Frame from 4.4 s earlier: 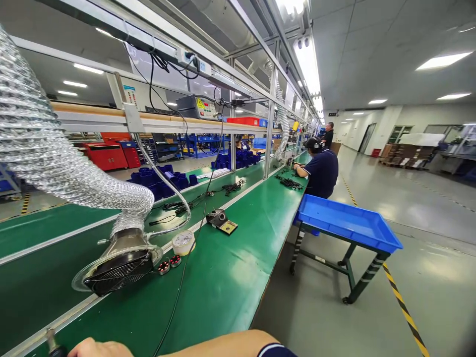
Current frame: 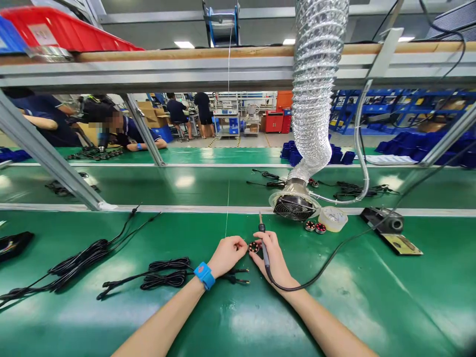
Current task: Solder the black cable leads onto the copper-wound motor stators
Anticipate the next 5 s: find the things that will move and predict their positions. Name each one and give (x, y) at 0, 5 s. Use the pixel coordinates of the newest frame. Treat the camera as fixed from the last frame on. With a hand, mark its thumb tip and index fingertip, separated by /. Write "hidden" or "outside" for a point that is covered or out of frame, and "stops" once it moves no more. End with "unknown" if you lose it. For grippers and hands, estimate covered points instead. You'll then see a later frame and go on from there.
thin solder wire: (227, 220) (257, 228)
left hand: (249, 247)/(247, 252) (260, 249)/(256, 255)
right hand: (255, 252)/(254, 237) (247, 246)/(249, 238)

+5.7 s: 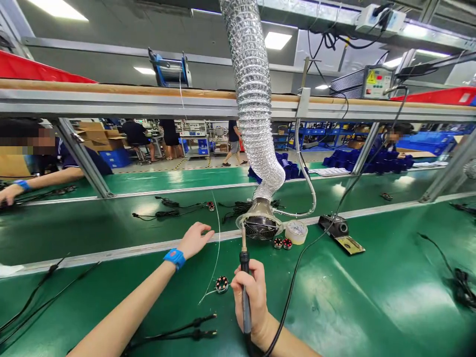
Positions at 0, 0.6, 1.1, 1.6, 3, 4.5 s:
soldering iron: (245, 278) (243, 261) (245, 258) (244, 279) (239, 285) (240, 275)
bunch of black cables: (241, 209) (243, 208) (236, 217) (200, 229) outside outside
left hand: (213, 230)/(211, 230) (242, 217)/(241, 201) (236, 215)/(233, 214) (200, 238)/(194, 231) outside unknown
right hand: (239, 281)/(235, 280) (233, 281)/(231, 281) (239, 287)/(232, 273) (237, 278)/(233, 278) (227, 292)/(230, 282) (233, 265)/(229, 266)

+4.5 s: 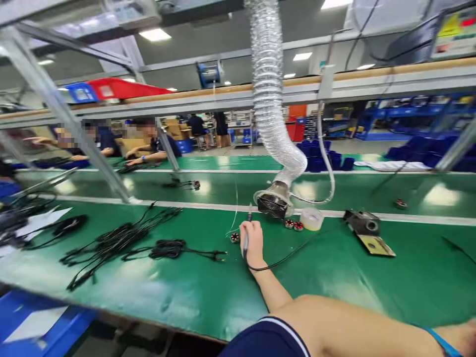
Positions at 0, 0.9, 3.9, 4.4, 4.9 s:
bundled black cable: (465, 255) (421, 284) hidden hidden hidden

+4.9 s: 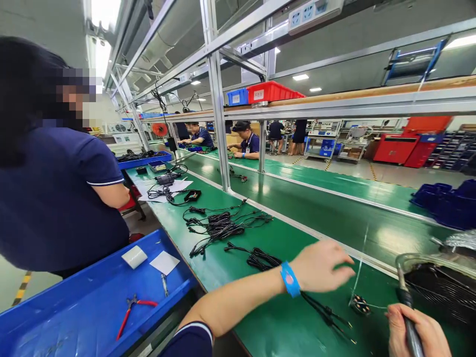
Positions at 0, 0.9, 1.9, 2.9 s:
soldering iron: (407, 309) (413, 325) (397, 314) (407, 312)
thin solder wire: (359, 268) (341, 259) (360, 264) (362, 262)
left hand: (354, 273)/(352, 264) (348, 322)/(342, 315) (368, 302)/(358, 302) (373, 298)/(356, 297)
right hand: (389, 314)/(393, 310) (397, 305)/(392, 299) (373, 303)/(375, 299) (376, 298)/(385, 298)

